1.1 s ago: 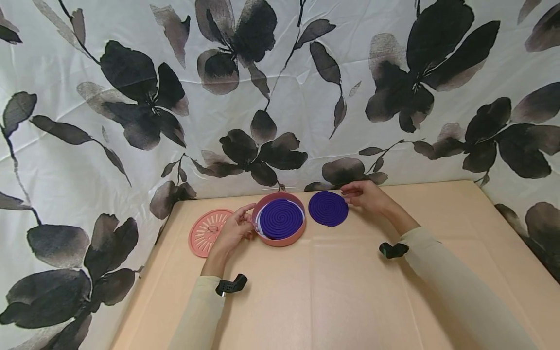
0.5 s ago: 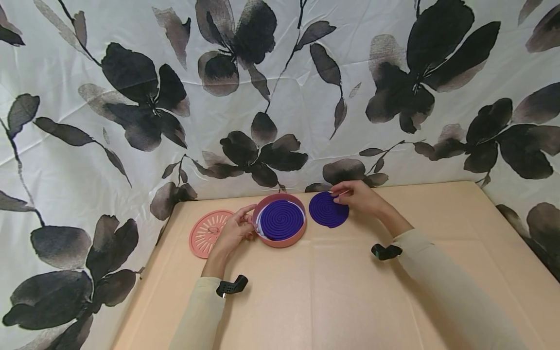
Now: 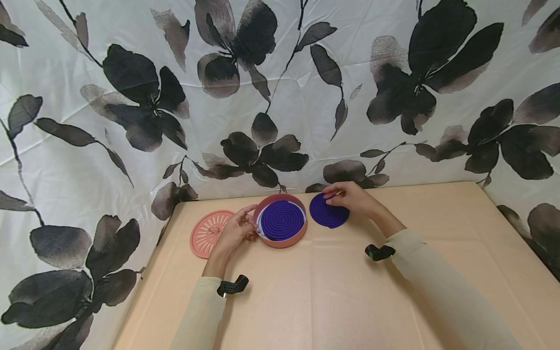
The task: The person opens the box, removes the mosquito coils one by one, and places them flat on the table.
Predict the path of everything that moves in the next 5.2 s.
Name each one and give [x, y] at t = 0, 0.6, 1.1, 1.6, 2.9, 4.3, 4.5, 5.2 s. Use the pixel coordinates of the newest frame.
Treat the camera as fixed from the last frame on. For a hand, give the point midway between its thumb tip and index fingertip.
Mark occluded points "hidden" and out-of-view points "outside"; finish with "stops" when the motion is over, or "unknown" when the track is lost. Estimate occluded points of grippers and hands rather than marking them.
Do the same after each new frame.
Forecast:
right hand: [326, 198] [317, 199] [312, 200] [305, 203] [286, 204] [277, 212] [277, 212] [279, 203]

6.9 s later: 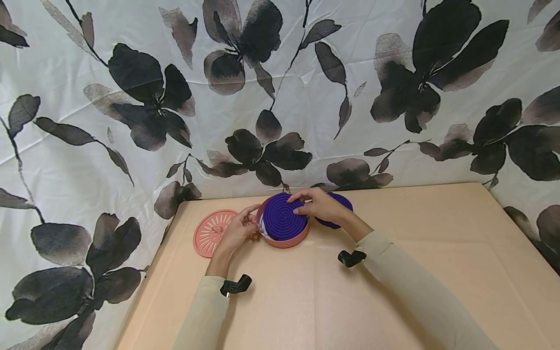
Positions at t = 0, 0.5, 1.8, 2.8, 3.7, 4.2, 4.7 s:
purple mosquito coil: [285, 216] [289, 211] [297, 207] [317, 202] [331, 201] [338, 200] [346, 201]
right hand: [290, 208] [293, 203] [303, 199] [326, 194] [340, 191] [346, 190] [354, 191]

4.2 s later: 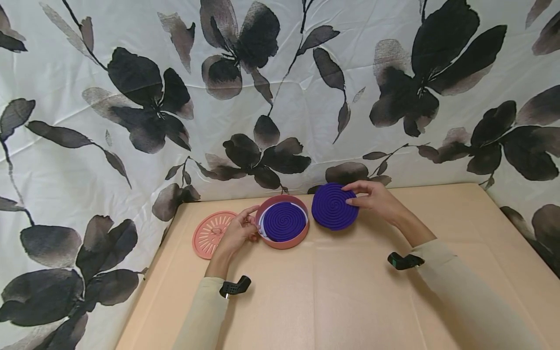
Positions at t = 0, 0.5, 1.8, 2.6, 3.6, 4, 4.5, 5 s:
purple mosquito coil: [335, 206] [344, 208] [361, 207] [370, 210] [376, 207] [376, 210] stops
right hand: [344, 197] [352, 198] [371, 196] [382, 198] [387, 196] [388, 199] stops

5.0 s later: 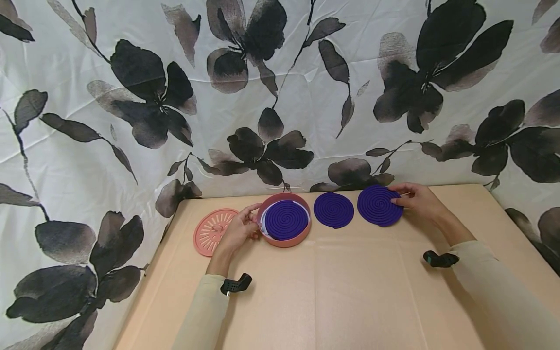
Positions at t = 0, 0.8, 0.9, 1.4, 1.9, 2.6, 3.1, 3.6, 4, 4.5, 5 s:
right hand: [391, 195] [390, 196] [390, 196] [390, 197] [390, 193] [372, 188] [360, 190] [348, 194] [338, 197] [328, 200] [315, 203]

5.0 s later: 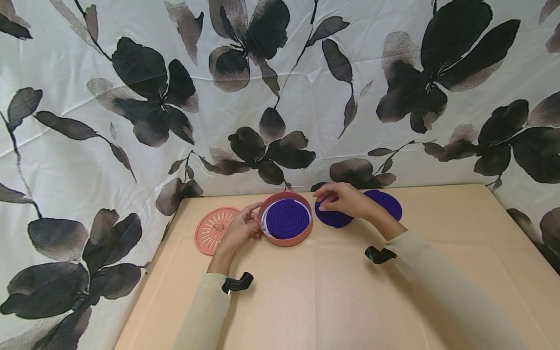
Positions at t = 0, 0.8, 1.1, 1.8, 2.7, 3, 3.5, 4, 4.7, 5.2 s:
right hand: [316, 203] [300, 206] [297, 206] [291, 207] [288, 206] [289, 203] [288, 204] [289, 212] stops

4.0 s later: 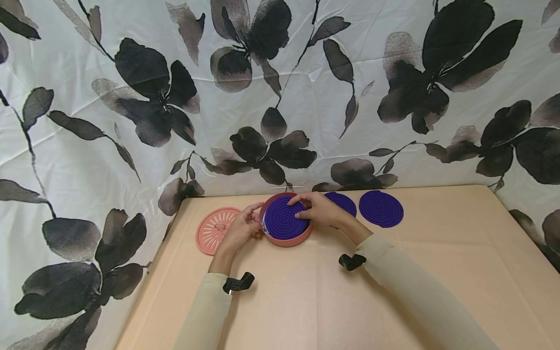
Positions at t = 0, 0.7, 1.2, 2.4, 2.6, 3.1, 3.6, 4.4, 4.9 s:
purple mosquito coil: [287, 218] [288, 216] [287, 215] [294, 210] [296, 211] [309, 212] [326, 208] [348, 207] [360, 206]
right hand: [291, 211] [291, 210] [290, 210] [300, 203] [303, 203] [316, 202] [332, 198] [356, 196] [369, 195]

